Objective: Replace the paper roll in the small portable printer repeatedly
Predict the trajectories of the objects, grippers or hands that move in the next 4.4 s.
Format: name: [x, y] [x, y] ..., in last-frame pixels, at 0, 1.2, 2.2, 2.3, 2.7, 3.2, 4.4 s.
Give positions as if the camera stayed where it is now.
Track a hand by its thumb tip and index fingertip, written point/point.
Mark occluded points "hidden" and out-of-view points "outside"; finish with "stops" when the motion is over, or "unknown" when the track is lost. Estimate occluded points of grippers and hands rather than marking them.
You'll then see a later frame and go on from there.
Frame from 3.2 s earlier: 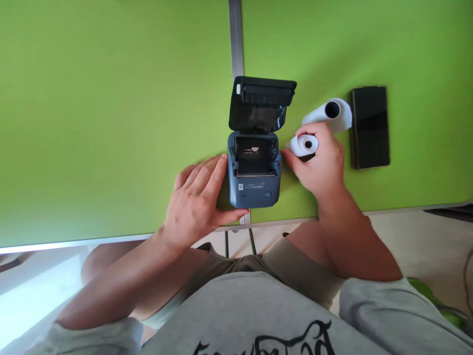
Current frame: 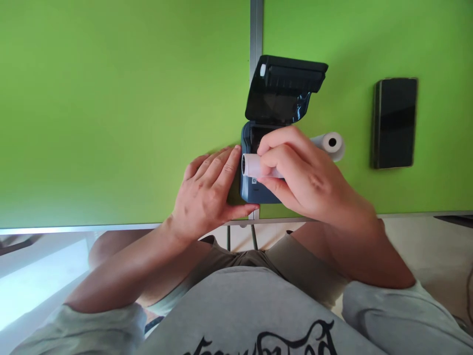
black hinged printer lid: [285, 90] [285, 90] [285, 90] [285, 90] [285, 88] [273, 145] [273, 145]
thin white paper roll with wide core: [260, 166] [267, 148] [271, 163] [272, 163] [272, 165] [275, 182] [273, 181]
left hand: [261, 210]/[242, 149] [262, 211]/[243, 146] [257, 208]/[263, 168] [256, 207]/[265, 170] [256, 207]/[264, 174] [254, 206]/[266, 174] [259, 210]/[241, 141]
right hand: [261, 170]/[263, 179] [268, 147]/[269, 157] [309, 136]/[301, 151] [320, 125]/[311, 138] [307, 131]/[327, 68] unknown

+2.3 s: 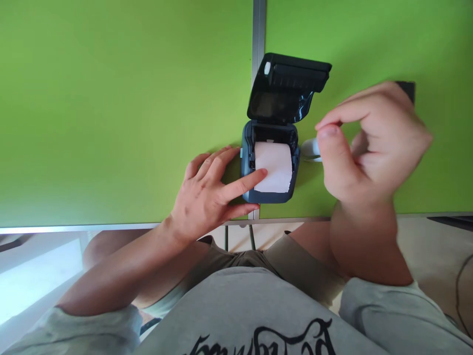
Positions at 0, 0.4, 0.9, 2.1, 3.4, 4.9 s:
thin white paper roll with wide core: [273, 163] [273, 165] [275, 182] [274, 181] [274, 181] [274, 156]
left hand: [256, 207]/[265, 170] [256, 207]/[265, 174] [255, 206]/[267, 174] [260, 210]/[242, 140] [262, 207]/[248, 145] [261, 209]/[247, 144]
right hand: [324, 125]/[314, 137] [310, 130]/[333, 67] unknown

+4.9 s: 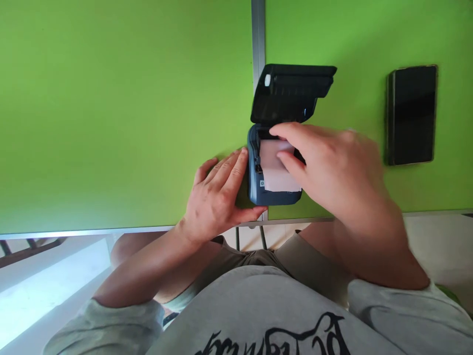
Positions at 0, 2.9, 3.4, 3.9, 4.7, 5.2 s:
white paper roll with narrow core: [333, 143] [333, 143] [346, 135] [340, 137] [333, 138] [343, 136]
thin white paper roll with wide core: [277, 158] [373, 93] stops
right hand: [286, 147]/[275, 141] [403, 130]/[406, 95] [327, 139]/[345, 126] [311, 144]/[340, 112] [302, 149]/[335, 111] [316, 141]/[329, 117]

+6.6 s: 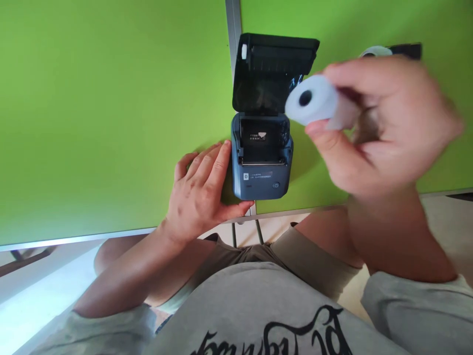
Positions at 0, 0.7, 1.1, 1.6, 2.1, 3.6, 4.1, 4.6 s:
black hinged printer lid: [271, 72] [271, 72] [271, 72] [271, 72] [271, 72] [272, 74] [269, 129] [266, 137]
white paper roll with narrow core: hidden [266, 130] [263, 134] [263, 149] [264, 154] [263, 156] [265, 168] [267, 177]
left hand: [256, 206]/[234, 139] [256, 204]/[235, 138] [256, 205]/[233, 138] [254, 203]/[246, 146] [251, 204]/[261, 165] [249, 201]/[264, 171] stops

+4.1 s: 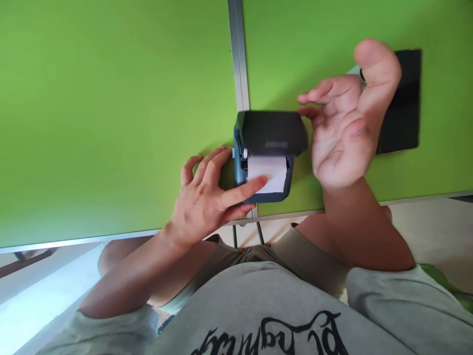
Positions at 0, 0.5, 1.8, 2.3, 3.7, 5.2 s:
black hinged printer lid: [271, 133] [268, 141] [266, 140] [266, 142] [266, 142] [273, 129]
white paper roll with narrow core: [267, 171] [269, 179] stops
left hand: [251, 203]/[267, 176] [251, 203]/[266, 175] [252, 203]/[254, 162] [259, 208]/[234, 145] [259, 215]/[236, 141] [259, 209]/[235, 143]
right hand: [337, 141]/[362, 51] [269, 158]/[265, 130] [269, 157]/[264, 135] [268, 158]/[263, 133] [295, 126]/[267, 123] [284, 150]/[289, 116]

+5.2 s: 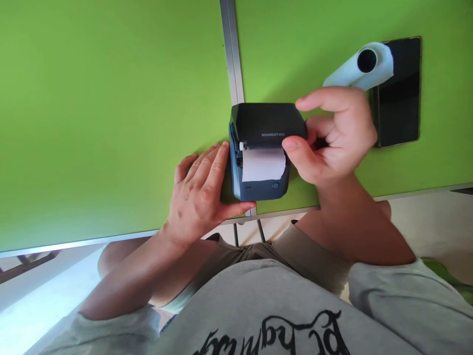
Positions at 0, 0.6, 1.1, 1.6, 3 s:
black hinged printer lid: [268, 124] [269, 74] stops
white paper roll with narrow core: [263, 163] [260, 152] [261, 154] [346, 108] [308, 100]
right hand: [279, 145]/[284, 110] [266, 133]/[268, 138] [266, 142]/[245, 129] [354, 104]/[340, 45] [290, 112]/[295, 71]

